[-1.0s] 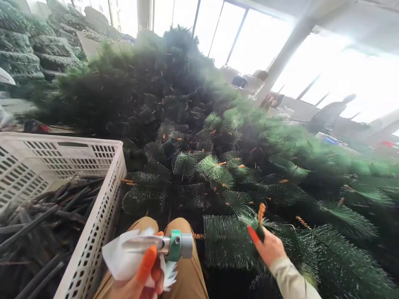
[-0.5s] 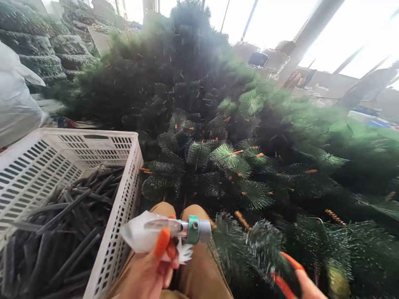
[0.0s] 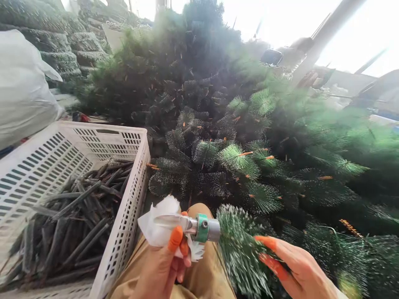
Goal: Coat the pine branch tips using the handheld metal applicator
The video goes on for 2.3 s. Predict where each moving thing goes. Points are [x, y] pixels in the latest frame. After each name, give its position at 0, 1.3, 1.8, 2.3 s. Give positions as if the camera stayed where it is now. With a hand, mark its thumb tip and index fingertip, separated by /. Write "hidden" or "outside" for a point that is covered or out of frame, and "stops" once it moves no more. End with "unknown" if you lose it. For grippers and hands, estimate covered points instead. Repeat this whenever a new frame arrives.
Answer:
bunch of white plastic sleeves: [161, 224] [128, 230] [123, 230] [156, 228]
left hand: [180, 226]/[184, 226] [140, 213]/[140, 207] [155, 219]/[158, 216] [180, 228]/[183, 229]

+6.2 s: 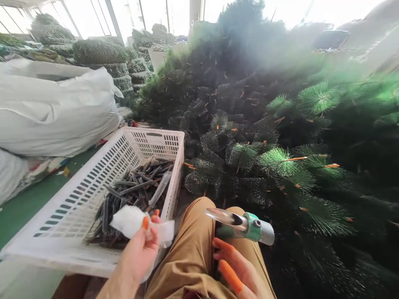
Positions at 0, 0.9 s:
bunch of white plastic sleeves: [138, 224] [182, 233]
left hand: [148, 223]/[151, 216] [190, 218]/[194, 213]

